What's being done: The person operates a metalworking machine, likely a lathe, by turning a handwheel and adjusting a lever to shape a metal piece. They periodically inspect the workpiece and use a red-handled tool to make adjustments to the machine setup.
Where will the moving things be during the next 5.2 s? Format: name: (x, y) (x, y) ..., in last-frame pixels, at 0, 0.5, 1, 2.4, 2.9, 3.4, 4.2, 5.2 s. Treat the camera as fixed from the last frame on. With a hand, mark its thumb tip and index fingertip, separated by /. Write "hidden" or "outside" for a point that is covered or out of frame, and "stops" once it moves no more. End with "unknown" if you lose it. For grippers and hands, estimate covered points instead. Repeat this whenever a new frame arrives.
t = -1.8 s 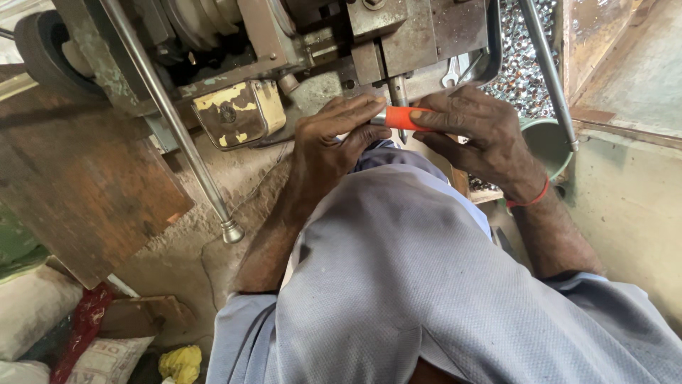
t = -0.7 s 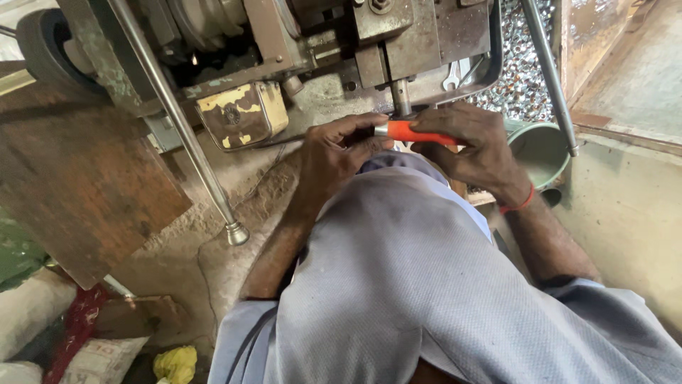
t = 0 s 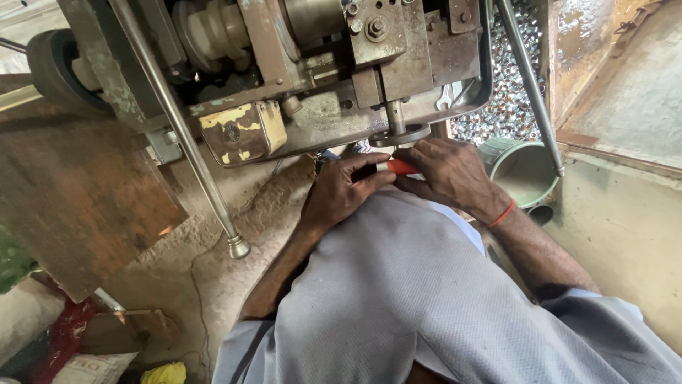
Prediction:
red-handled tool: (403, 166) (400, 170) (461, 125) (418, 88) hidden hidden hidden hidden
small shiny metal ring: (383, 166) (380, 168) (346, 164) hidden hidden hidden hidden hidden
left hand: (393, 179)/(389, 157) (390, 177)/(388, 162) (352, 169)/(349, 157) (218, 237)/(192, 211) (251, 204)/(217, 189) (230, 201)/(197, 190) (245, 202)/(208, 195) (243, 203)/(208, 195)
right hand: (396, 181)/(404, 156) (396, 184)/(404, 161) (456, 128)/(458, 140) unknown

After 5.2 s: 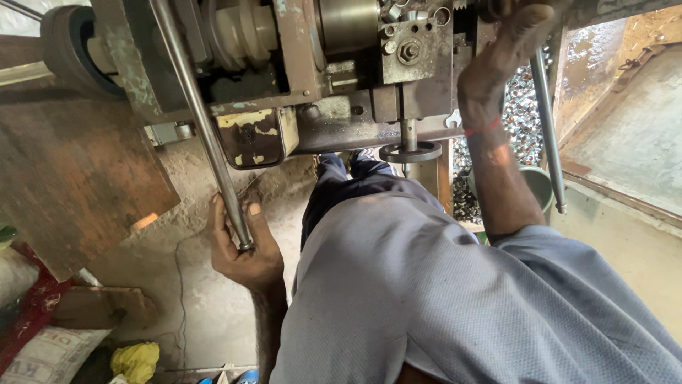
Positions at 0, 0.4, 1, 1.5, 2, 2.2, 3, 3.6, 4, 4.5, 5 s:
long steel lever with knob end and red thread: (202, 121) (165, 113) (157, 111) (164, 115) (155, 110) (157, 106) (147, 108) (124, 89) (137, 91) (132, 105) (120, 97)
left hand: (251, 207)/(217, 196) (157, 235)/(151, 211) (136, 236)/(145, 212) (154, 229)/(162, 208) (157, 225)/(161, 204) (153, 223)/(164, 204) (104, 240)/(119, 215) (118, 211)/(46, 246) (120, 212)/(82, 212) (45, 257)/(99, 211) (50, 249)/(62, 222)
right hand: (522, 20)/(505, 5) (502, 62)/(496, 62) outside outside outside outside (453, 155)/(458, 155) (419, 174)/(424, 173) (381, 157)/(386, 156) (378, 154)/(392, 154) (374, 159)/(381, 156)

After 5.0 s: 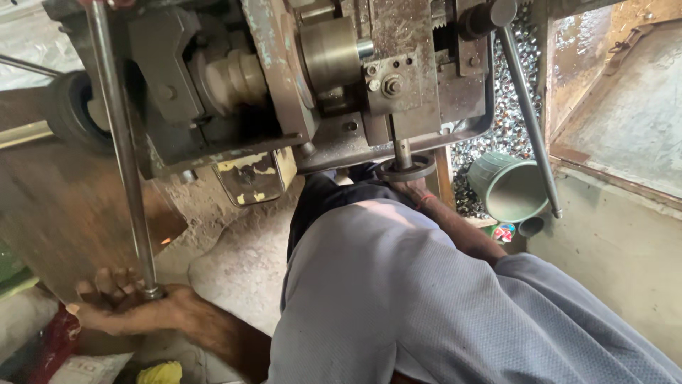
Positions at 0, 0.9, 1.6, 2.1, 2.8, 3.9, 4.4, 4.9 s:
long steel lever with knob end and red thread: (126, 155) (111, 165) (108, 169) (111, 165) (112, 169) (118, 161) (119, 167) (124, 162)
left hand: (79, 312)/(86, 282) (46, 304)/(68, 289) (40, 311)/(63, 299) (45, 303)/(64, 293) (51, 312)/(47, 301) (55, 301)/(61, 285) (75, 300)/(64, 290) (104, 280)/(76, 290)
right hand: (376, 172)/(383, 167) (370, 177)/(377, 190) (389, 192)/(382, 194) (397, 188)/(388, 195) (451, 159)/(424, 178) (411, 173)/(414, 177) (416, 182)/(419, 168) (396, 179)/(396, 172)

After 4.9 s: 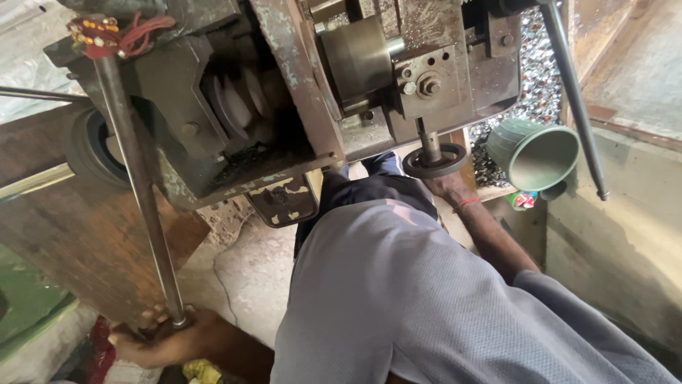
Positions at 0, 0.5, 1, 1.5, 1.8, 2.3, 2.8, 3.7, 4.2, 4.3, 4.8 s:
left hand: (147, 321)/(120, 332) (101, 353)/(104, 329) (96, 348)/(102, 329) (98, 350)/(110, 331) (99, 346)/(111, 330) (104, 349)/(109, 322) (93, 352)/(122, 334) (98, 348)/(99, 326) (101, 349)/(116, 328) stops
right hand: (418, 169)/(417, 160) (418, 170)/(417, 162) (481, 147)/(456, 171) (486, 142)/(462, 171) (415, 176)/(418, 178) (410, 182)/(409, 176) (411, 185)/(405, 184) (484, 145)/(463, 174) (452, 167)/(435, 179) (415, 177)/(416, 181) (410, 183)/(409, 177)

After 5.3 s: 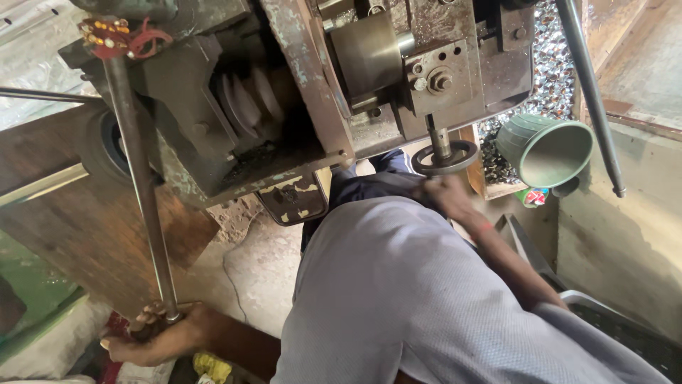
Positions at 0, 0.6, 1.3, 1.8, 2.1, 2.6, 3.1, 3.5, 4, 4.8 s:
left hand: (104, 347)/(120, 329) (104, 349)/(124, 328) (114, 348)/(125, 321) (116, 348)/(123, 323) (129, 345)/(137, 318) (105, 347)/(121, 329) (103, 345)/(123, 326) (133, 324)/(108, 325) (106, 342)/(117, 322) (104, 344)/(121, 327)
right hand: (429, 182)/(428, 174) (477, 149)/(454, 157) (476, 154)/(461, 178) (458, 181)/(450, 179) (446, 168)/(446, 157) (460, 162)/(456, 158) (485, 146)/(459, 155) (496, 144)/(471, 169) (418, 168)/(425, 168) (431, 183)/(429, 186)

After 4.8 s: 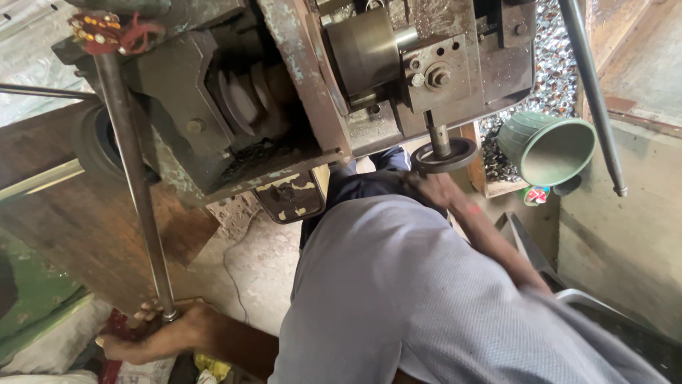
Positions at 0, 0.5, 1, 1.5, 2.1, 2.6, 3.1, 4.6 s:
left hand: (99, 341)/(117, 324) (100, 340)/(110, 325) (102, 339)/(105, 325) (98, 342)/(101, 326) (157, 305)/(119, 330) (144, 314)/(107, 326) (131, 312)/(98, 333) (138, 325)/(129, 312)
right hand: (430, 180)/(428, 183) (439, 171)/(433, 176) (490, 138)/(465, 163) (439, 156)/(436, 155) (447, 158)/(451, 145) (458, 172)/(450, 168) (478, 147)/(456, 156) (453, 162)/(456, 144)

